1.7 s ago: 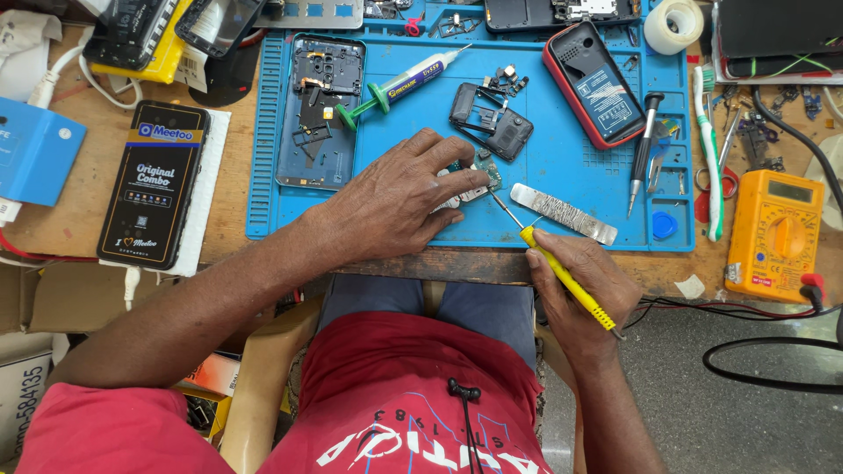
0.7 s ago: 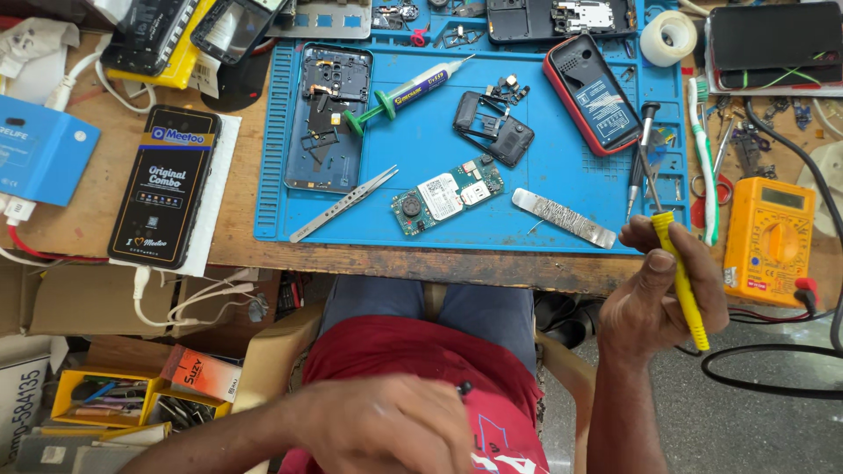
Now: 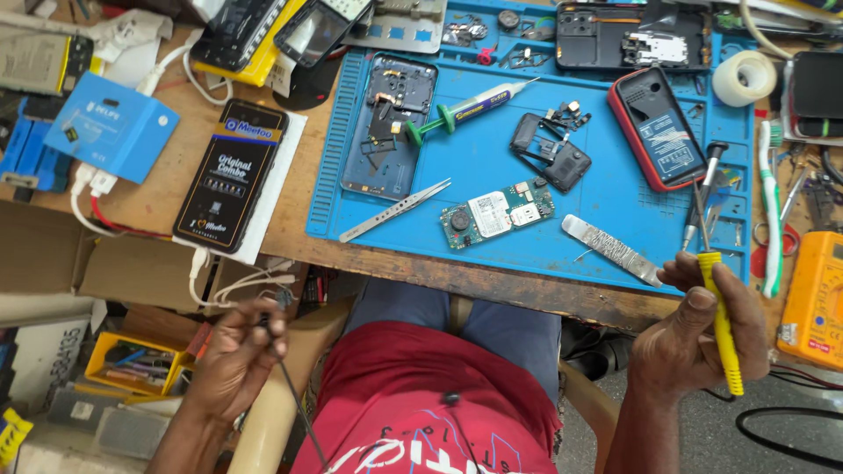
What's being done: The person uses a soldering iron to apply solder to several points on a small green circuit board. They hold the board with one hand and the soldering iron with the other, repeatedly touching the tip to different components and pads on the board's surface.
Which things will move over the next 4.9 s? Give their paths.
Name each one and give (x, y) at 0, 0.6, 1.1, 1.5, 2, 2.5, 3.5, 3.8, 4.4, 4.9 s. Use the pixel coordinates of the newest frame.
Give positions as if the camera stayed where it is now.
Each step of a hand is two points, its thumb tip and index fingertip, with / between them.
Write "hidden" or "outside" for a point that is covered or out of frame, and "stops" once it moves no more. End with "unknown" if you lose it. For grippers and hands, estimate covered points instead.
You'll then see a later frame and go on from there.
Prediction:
yellow soldering iron: (718, 298) (726, 298) (728, 300) (722, 302) (727, 307) (724, 307) (685, 316) (669, 321) (602, 316) (601, 314)
small green circuit board: (497, 213) (497, 213) (497, 213) (497, 213) (497, 213) (497, 213) (513, 219) stops
left hand: (264, 331)/(270, 310) (211, 252)/(203, 210) (305, 288)/(311, 243) outside outside outside (515, 245)/(540, 190) (514, 240)/(539, 200) (510, 242)/(547, 208) (510, 240)/(547, 211)
right hand: (704, 289)/(719, 270) (712, 285)/(719, 268) (712, 291)/(725, 271) (708, 296)/(719, 277) (713, 298)/(724, 280) (707, 298)/(721, 281) (672, 298)/(683, 286) (652, 300)/(664, 285) (580, 294)/(596, 281) (576, 289)/(592, 276)

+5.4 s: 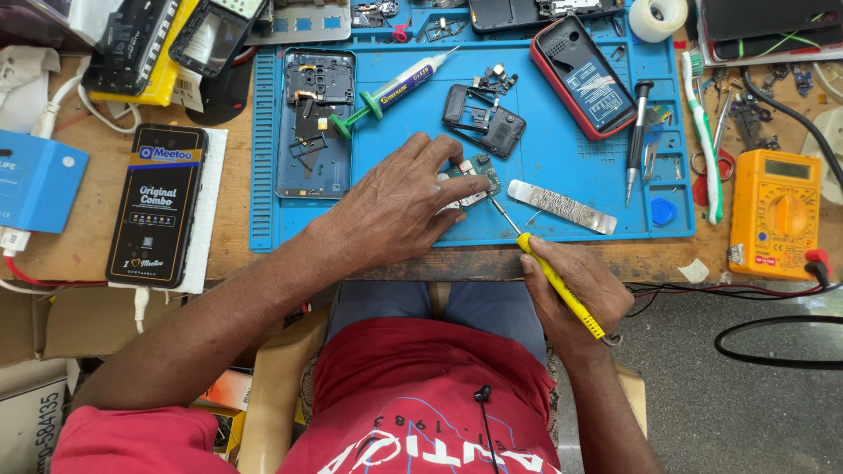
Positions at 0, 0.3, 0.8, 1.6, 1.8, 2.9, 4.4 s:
yellow soldering iron: (551, 274) (551, 273) (552, 273) (551, 273) (551, 272) (548, 224) (533, 265)
small green circuit board: (453, 192) (453, 191) (453, 191) (452, 189) (452, 190) (478, 192) (458, 199)
left hand: (455, 218)/(484, 183) (455, 219)/(485, 183) (455, 217)/(485, 181) (455, 217)/(485, 181) (455, 215)/(485, 181) (468, 186)/(443, 145) (417, 239)/(403, 162)
right hand: (526, 254)/(537, 238) (526, 254)/(537, 238) (527, 253)/(540, 237) (525, 252)/(537, 236) (525, 253)/(535, 234) (479, 257)/(533, 195) (521, 252)/(514, 227)

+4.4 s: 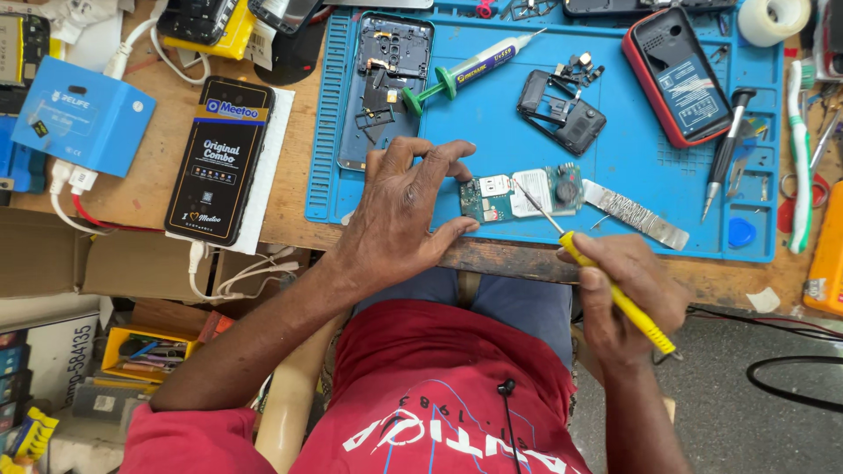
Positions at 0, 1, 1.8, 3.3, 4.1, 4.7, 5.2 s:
yellow soldering iron: (599, 275) (544, 273) (540, 271) stops
left hand: (471, 232)/(470, 150) (472, 228)/(476, 187) (471, 229)/(475, 189) stops
right hand: (587, 260)/(584, 232) (517, 254)/(531, 239) (513, 254)/(527, 238) (509, 252)/(524, 235) (507, 250)/(523, 232) (515, 246)/(529, 232) (512, 245)/(528, 231)

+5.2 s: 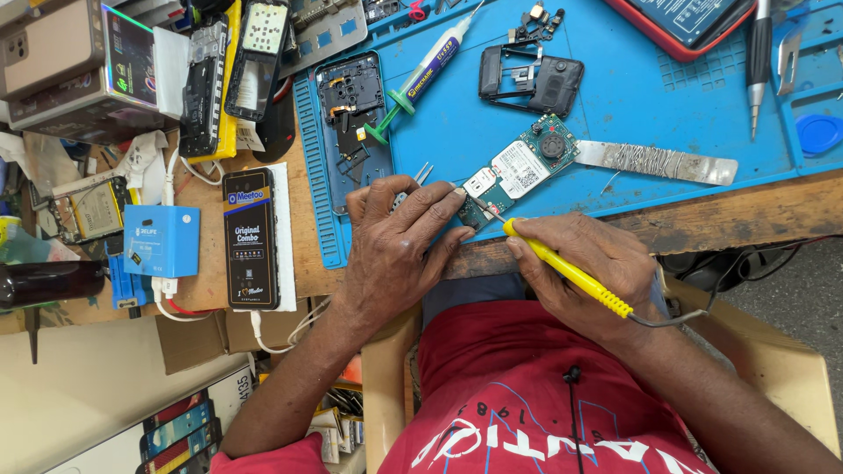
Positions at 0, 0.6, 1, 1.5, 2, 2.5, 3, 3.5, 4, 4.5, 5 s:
yellow soldering iron: (551, 258) (551, 259) (546, 265) (554, 262) (549, 264) (649, 218) (557, 151) (597, 119) (622, 220) (618, 284) (604, 300)
small green circuit board: (514, 172) (514, 173) (515, 173) (516, 172) (516, 172) (515, 175) (505, 190) (492, 192) (467, 215) (446, 220) (453, 215)
left hand: (471, 234)/(458, 194) (471, 235)/(459, 195) (471, 234)/(460, 194) (472, 234)/(461, 196) (474, 234)/(463, 194) (469, 236)/(448, 191) (459, 238)/(446, 195) (429, 215)/(401, 153) (456, 188)/(462, 133) (464, 237)/(461, 180) (465, 233)/(459, 186)
right hand: (516, 243)/(521, 226) (514, 243)/(520, 226) (514, 244)/(520, 233) (515, 243)/(524, 229) (516, 243)/(522, 231) (596, 206)/(593, 178) (537, 187)/(506, 145) (534, 168)/(524, 121) (557, 224)/(575, 184) (591, 267)/(596, 246) (570, 268)/(571, 254)

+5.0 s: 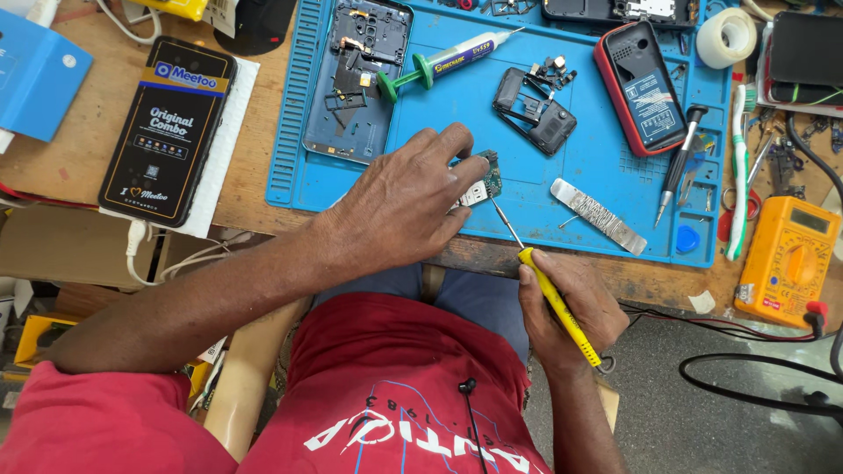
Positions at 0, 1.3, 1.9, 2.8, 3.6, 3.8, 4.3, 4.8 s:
yellow soldering iron: (549, 292) (533, 228) (553, 180) (556, 248) (548, 223) (533, 221) (524, 221) (522, 225)
small green circuit board: (461, 188) (484, 190) (492, 183) (489, 196) (481, 200) stops
left hand: (463, 209)/(481, 166) (474, 211)/(471, 149) (431, 204)/(449, 136) (433, 222)/(443, 183) (428, 226)/(436, 191) stops
right hand: (527, 264)/(538, 252) (462, 250)/(523, 183) (526, 221)/(515, 155) (518, 219)/(529, 211) (507, 202)/(513, 202) (496, 197)/(503, 200) (485, 199)/(494, 200) (482, 202)/(492, 200)

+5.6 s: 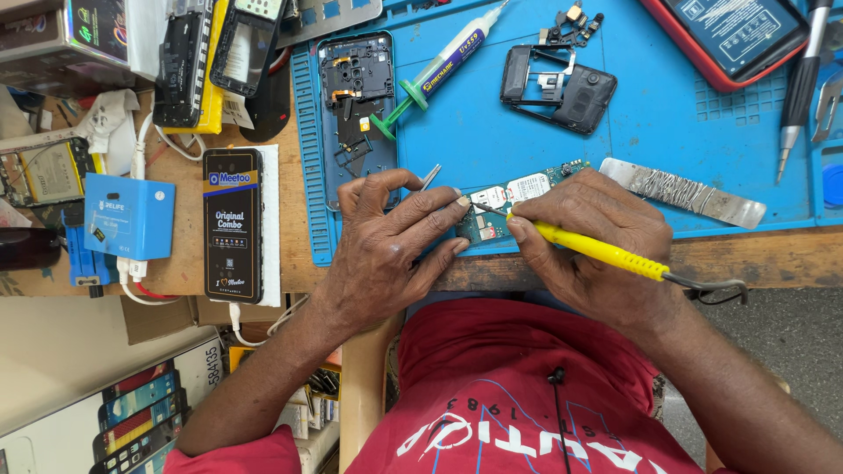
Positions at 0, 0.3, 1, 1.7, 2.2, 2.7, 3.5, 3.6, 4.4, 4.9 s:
yellow soldering iron: (566, 238) (568, 238) (565, 241) (568, 240) (561, 248) (590, 200) (677, 215) (670, 211) (617, 171) (666, 184)
small green circuit board: (522, 200) (522, 200) (522, 198) (524, 198) (523, 197) (525, 209) (517, 222) (517, 232) (521, 243) (519, 236)
left hand: (464, 248)/(465, 207) (464, 248)/(465, 207) (464, 247)/(465, 206) (465, 246)/(466, 205) (464, 246)/(466, 204) (460, 239)/(455, 196) (497, 207)/(506, 158) (499, 212)/(515, 164) (514, 221)/(530, 195) (506, 212)/(528, 163)
right hand: (510, 222)/(522, 216) (511, 220)/(522, 216) (509, 223)/(520, 221) (510, 222)/(522, 218) (515, 229)/(525, 222) (546, 206)/(537, 169) (586, 215)/(624, 168) (588, 204)/(618, 166) (543, 179)/(557, 149) (582, 173)/(605, 155)

